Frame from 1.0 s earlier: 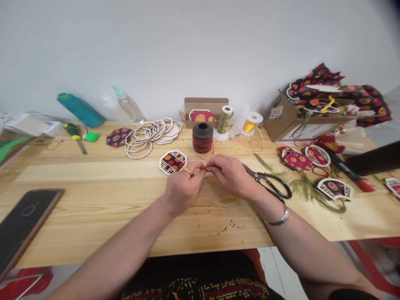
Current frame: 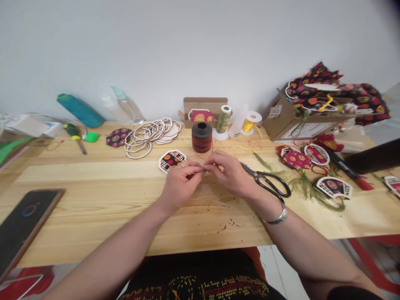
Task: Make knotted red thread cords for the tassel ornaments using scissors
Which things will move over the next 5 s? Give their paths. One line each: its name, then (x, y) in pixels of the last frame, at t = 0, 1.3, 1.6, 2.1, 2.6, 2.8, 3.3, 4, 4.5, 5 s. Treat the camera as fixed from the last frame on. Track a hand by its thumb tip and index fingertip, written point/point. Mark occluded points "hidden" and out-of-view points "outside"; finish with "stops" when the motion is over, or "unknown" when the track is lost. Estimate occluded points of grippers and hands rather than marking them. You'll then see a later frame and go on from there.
red thread cord: (205, 170) (198, 166) (201, 164) (200, 163) (200, 162) (200, 161) (200, 163) (201, 165) (202, 166) (202, 169)
left hand: (203, 172)/(209, 173) (201, 163)/(200, 164) (201, 164)/(201, 165) (198, 163)/(201, 164) (197, 164)/(201, 163) (197, 165)/(201, 163) (196, 165)/(202, 163) (195, 166)/(204, 166) (198, 167)/(206, 168) (203, 171)/(208, 172)
right hand: (207, 164)/(205, 169) (202, 169)/(202, 172) (202, 170)/(201, 160) (200, 165)/(200, 170) (204, 166)/(204, 173) (203, 167)/(205, 175) (203, 167)/(205, 174) (204, 166)/(205, 173) (202, 164)/(204, 156) (200, 171)/(203, 165)

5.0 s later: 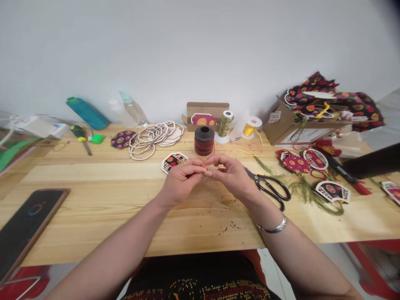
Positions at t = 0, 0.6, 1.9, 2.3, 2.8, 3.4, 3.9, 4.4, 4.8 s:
right hand: (203, 173)/(206, 167) (207, 168)/(206, 170) (216, 162)/(213, 167) (220, 157)/(217, 162) (223, 156)/(218, 158) (209, 170)/(199, 167) (210, 167)/(203, 168) (215, 168)/(208, 171) (210, 174)/(207, 172)

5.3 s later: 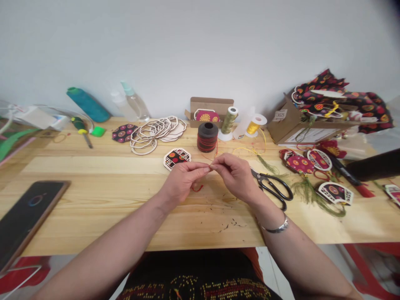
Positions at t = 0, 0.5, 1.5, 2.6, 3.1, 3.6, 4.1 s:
red thread cord: (209, 168) (211, 167) (209, 164) (217, 179) (218, 182) (209, 171) (202, 159)
left hand: (214, 169)/(213, 168) (210, 170)/(213, 169) (210, 165)/(208, 163) (216, 180)/(219, 181) (217, 184)/(219, 186) (213, 169)/(213, 171) (205, 157)/(205, 161)
right hand: (213, 164)/(213, 170) (213, 163)/(214, 171) (214, 167)/(214, 172) (215, 161)/(217, 167) (215, 162)/(215, 169) (214, 166)/(207, 168) (209, 174)/(217, 189)

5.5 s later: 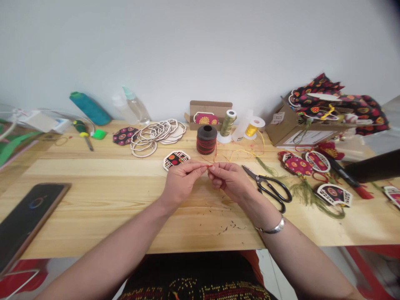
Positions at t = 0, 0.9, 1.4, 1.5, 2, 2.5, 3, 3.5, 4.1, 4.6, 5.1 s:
red thread cord: (209, 166) (213, 170) (214, 172) (215, 172) (214, 173) (203, 164) (205, 167) (212, 174) (209, 170) (211, 172) (213, 185)
left hand: (207, 168)/(211, 166) (210, 171)/(214, 168) (213, 174)/(217, 171) (213, 175)/(217, 172) (212, 173)/(215, 171) (200, 163)/(202, 164) (202, 165)/(205, 167) (212, 175)/(214, 176) (208, 168)/(212, 169) (213, 172)/(212, 173) (216, 183)/(214, 187)
right hand: (209, 167)/(212, 174) (213, 172)/(221, 177) (215, 174)/(223, 181) (215, 174)/(224, 181) (213, 173)/(222, 183) (204, 174)/(203, 184) (211, 170)/(205, 177) (212, 163)/(216, 171) (211, 164)/(213, 171) (211, 164)/(215, 172) (215, 160)/(217, 168)

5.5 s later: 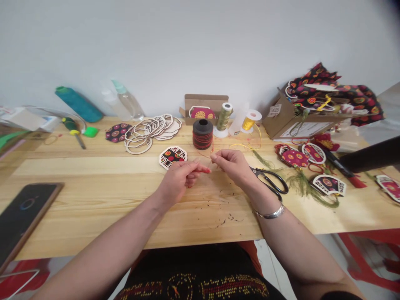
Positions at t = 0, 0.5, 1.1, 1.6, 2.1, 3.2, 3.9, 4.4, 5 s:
red thread cord: (205, 170) (208, 172) (217, 187) (216, 188) (207, 168) (207, 164) (206, 162) (204, 162) (202, 158)
black scissors: (267, 178) (267, 178) (267, 178) (267, 178) (267, 178) (267, 178) (259, 175) (260, 178) (234, 190)
left hand: (202, 157)/(209, 172) (212, 169)/(211, 174) (219, 185)/(217, 192) (218, 186)/(215, 193) (202, 160)/(210, 171) (208, 164)/(209, 168) (209, 162)/(208, 163) (205, 164)/(206, 164) (203, 158)/(204, 161)
right hand: (209, 154)/(213, 164) (219, 144)/(218, 157) (217, 151)/(224, 164) (217, 146)/(221, 157) (231, 139)/(233, 128) (209, 158)/(210, 165) (262, 183)/(259, 178) (273, 189)/(267, 179) (224, 202)/(232, 196)

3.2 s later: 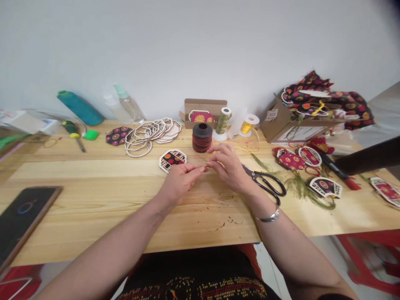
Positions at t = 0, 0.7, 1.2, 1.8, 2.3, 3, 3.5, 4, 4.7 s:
red thread cord: (207, 167) (205, 165) (203, 165) (201, 161) (202, 163) (202, 164) (202, 164) (187, 155) (204, 170)
black scissors: (264, 181) (258, 178) (258, 180) (233, 192) (223, 190) (221, 185) (221, 185) (217, 204) (220, 197)
left hand: (208, 167)/(208, 171) (208, 166)/(207, 166) (205, 167)/(206, 167) (203, 161)/(203, 164) (201, 165)/(205, 165) (204, 165)/(207, 167) (206, 166)/(208, 168) (181, 147)/(192, 154) (206, 164)/(207, 174)
right hand: (209, 161)/(209, 168) (261, 186)/(258, 181) (272, 192)/(265, 181) (223, 204)/(231, 199) (215, 200)/(225, 198) (212, 191)/(223, 191) (214, 190)/(226, 196) (222, 212)/(227, 206) (207, 171)/(196, 162)

